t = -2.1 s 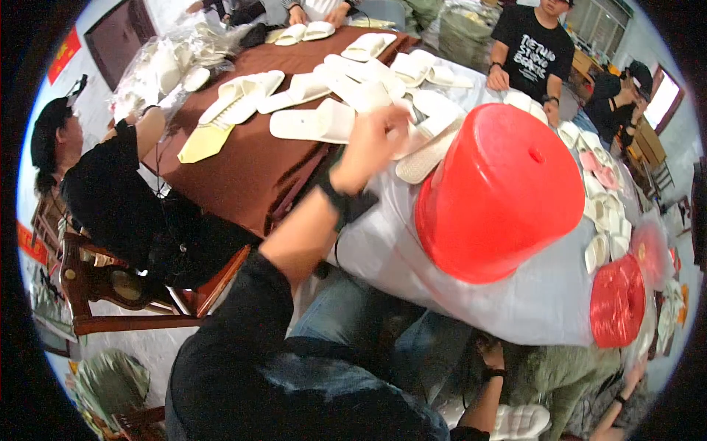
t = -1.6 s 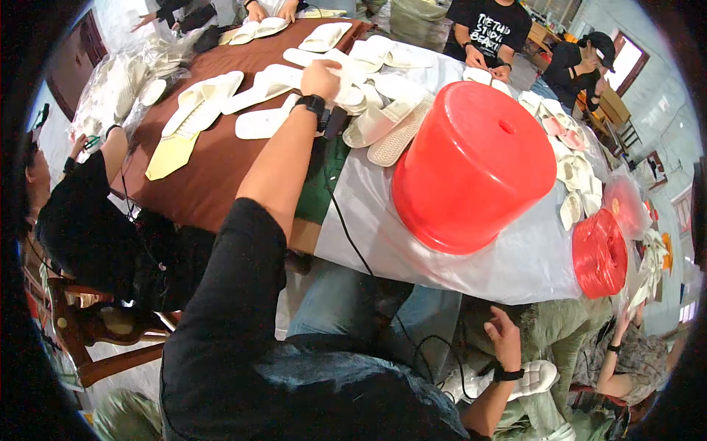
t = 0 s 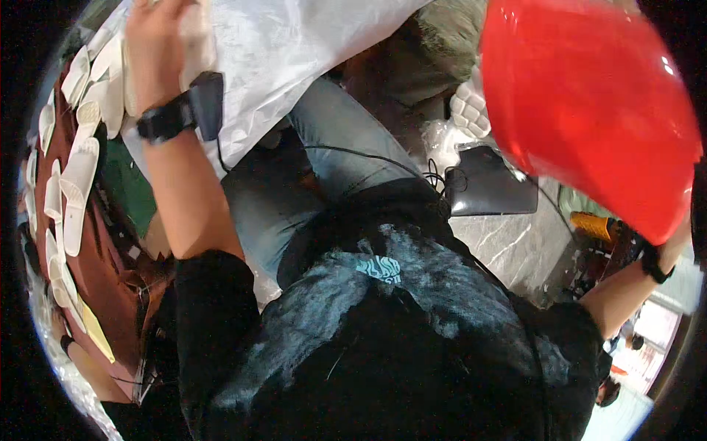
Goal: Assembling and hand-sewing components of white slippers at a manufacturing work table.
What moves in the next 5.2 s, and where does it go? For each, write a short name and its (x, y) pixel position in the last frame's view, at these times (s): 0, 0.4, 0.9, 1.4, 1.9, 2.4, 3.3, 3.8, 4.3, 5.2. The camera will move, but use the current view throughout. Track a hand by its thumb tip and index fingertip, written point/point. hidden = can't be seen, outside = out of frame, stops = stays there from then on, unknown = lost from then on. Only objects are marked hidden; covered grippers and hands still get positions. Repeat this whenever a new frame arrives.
red plastic stool: hidden (570, 180) (543, 177) (531, 166) (542, 146) stops
white slipper, left foot: (135, 72) (193, 83) (193, 83) (193, 83) (193, 83) (202, 86) (205, 81) (229, 85) (233, 81) (212, 79)
white slipper, right foot: (197, 39) (258, 38) (251, 43) (232, 44) (232, 44) (245, 52) (259, 37) (250, 33) stops
left hand: outside (251, 24)/(248, 7) (250, 32)/(245, 14) (206, 74)/(200, 54) (178, 142)/(166, 129) (223, 136)/(211, 115) (172, 133)/(162, 121) (202, 53)/(200, 41) (207, 53)/(208, 41) (283, 82)/(279, 69)

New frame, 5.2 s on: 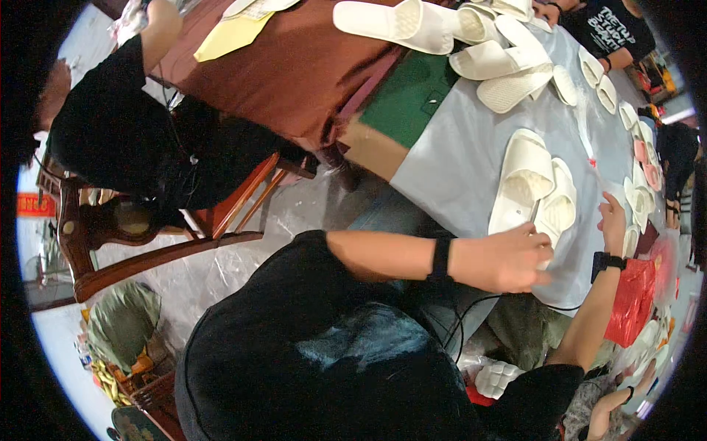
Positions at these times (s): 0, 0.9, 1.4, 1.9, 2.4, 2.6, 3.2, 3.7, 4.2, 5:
thin clear plastic tie: (591, 218) (475, 251) (493, 273) (506, 268) (512, 232) (531, 212) (528, 209) (533, 176) (539, 172) (538, 172)
left hand: (527, 275)/(536, 269) (445, 259)/(445, 254) (471, 258)/(470, 249) (460, 218)/(458, 211) (480, 190)/(479, 183) (499, 171)/(500, 162) (498, 151)/(498, 143) (513, 133)/(511, 126) (531, 126)/(528, 120) (532, 132)/(531, 129)
right hand: (604, 206)/(604, 198) (481, 260)/(488, 240) (507, 301)/(511, 295) (530, 304)/(534, 300) (541, 273)/(543, 270) (556, 259)/(556, 257) (552, 265)/(552, 264) (545, 219)/(546, 220) (550, 215)/(550, 218) (543, 216)/(543, 218)

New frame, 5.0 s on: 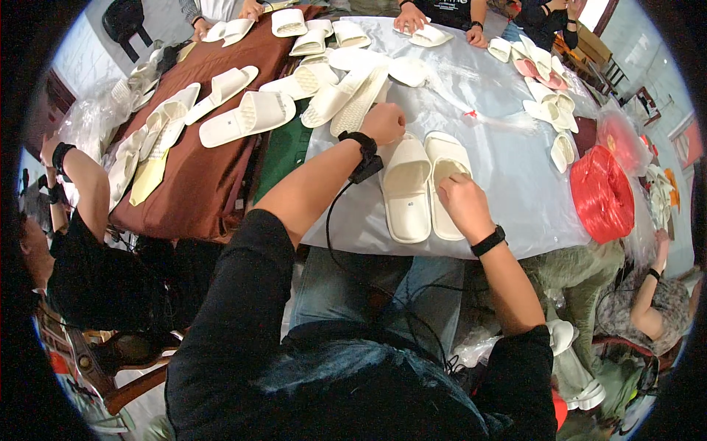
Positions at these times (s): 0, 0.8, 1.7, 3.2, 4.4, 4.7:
thin clear plastic tie: (421, 159) (431, 154) (455, 135) (421, 123) (434, 118) (430, 119)
left hand: (400, 130)/(400, 127) (438, 120)/(433, 122) (447, 122)/(442, 120) (415, 122)/(416, 121) (426, 119)/(428, 120) (418, 115)/(420, 118)
right hand: (444, 190)/(446, 192) (441, 183)/(443, 181) (469, 153)/(468, 143) (425, 127)/(427, 128) (439, 118)/(442, 118) (438, 119)/(440, 119)

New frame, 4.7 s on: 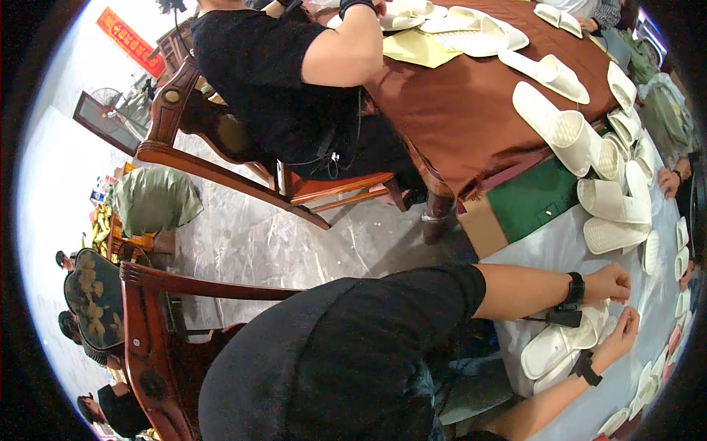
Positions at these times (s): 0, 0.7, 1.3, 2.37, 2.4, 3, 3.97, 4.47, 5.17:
thin clear plastic tie: (626, 305) (625, 306) (622, 304) (616, 291) (616, 289) (635, 334) hidden hidden hidden
left hand: (628, 296)/(625, 298) (626, 302)/(624, 303) (624, 301)/(621, 300) (618, 278)/(616, 279) (618, 277)/(616, 278) (634, 147)/(630, 152) (493, 292)/(488, 290) (418, 249)/(420, 251) (367, 279)/(363, 280)
right hand: (628, 311)/(627, 311) (625, 309)/(624, 310) (622, 310)/(621, 310) (618, 301)/(617, 303) (618, 300)/(617, 302) (623, 350)/(635, 344) unknown

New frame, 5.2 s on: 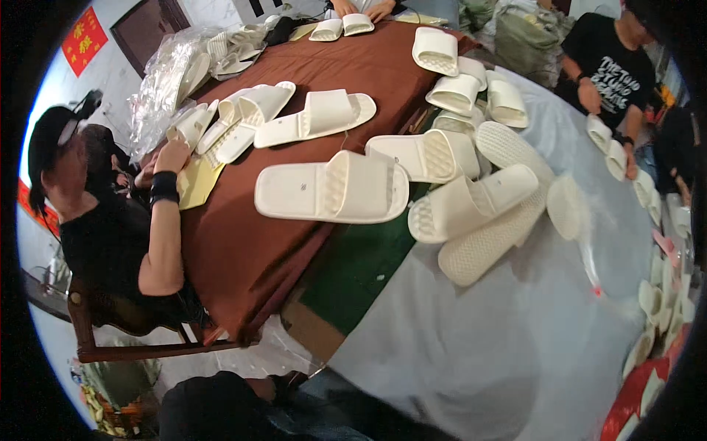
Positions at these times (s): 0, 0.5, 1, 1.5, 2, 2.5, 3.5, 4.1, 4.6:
white slipper, left foot: (331, 189) (331, 189) (331, 189) (331, 189) (331, 189) (331, 189) (331, 189) (468, 323) (469, 375)
white slipper, right foot: (316, 118) (316, 118) (316, 118) (316, 118) (316, 118) (316, 118) outside outside outside
thin clear plastic tie: hidden hidden hidden outside outside (405, 431) outside (513, 419) (512, 431)
left hand: (308, 372)/(306, 373) (312, 371)/(308, 373) (328, 328)/(328, 326) outside outside/(379, 440) (380, 281)/(380, 259) (505, 400)/(524, 393) (467, 346)/(487, 332) (465, 380)/(486, 361)
right hand: (485, 342)/(485, 336) (491, 336)/(496, 327) (481, 410)/(490, 401) outside/(396, 437) outside outside outside (505, 428)/(508, 424) (511, 437)/(512, 435)

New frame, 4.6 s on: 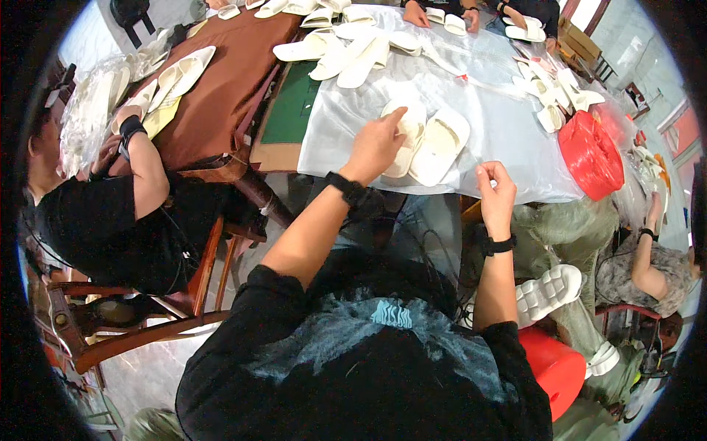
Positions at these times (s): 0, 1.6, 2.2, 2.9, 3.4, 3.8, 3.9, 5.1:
white slipper, right foot: (439, 146) (439, 146) (439, 146) (439, 146) (439, 146) (446, 137) (448, 137) (445, 132)
thin clear plastic tie: (475, 164) (370, 200) (412, 140) (414, 169) (409, 150) (406, 138) (404, 121) (414, 114)
left hand: (402, 137)/(404, 113) (372, 170)/(366, 183) (398, 131)/(381, 140) (373, 130)/(367, 133) (376, 144)/(371, 144) (381, 141)/(376, 141) (375, 107)/(368, 110) (403, 95)/(391, 98)
right hand: (480, 169)/(480, 171) (381, 219)/(382, 215) (431, 161)/(434, 165) (449, 205)/(453, 210) (439, 171)/(442, 174) (431, 140)/(434, 142) stops

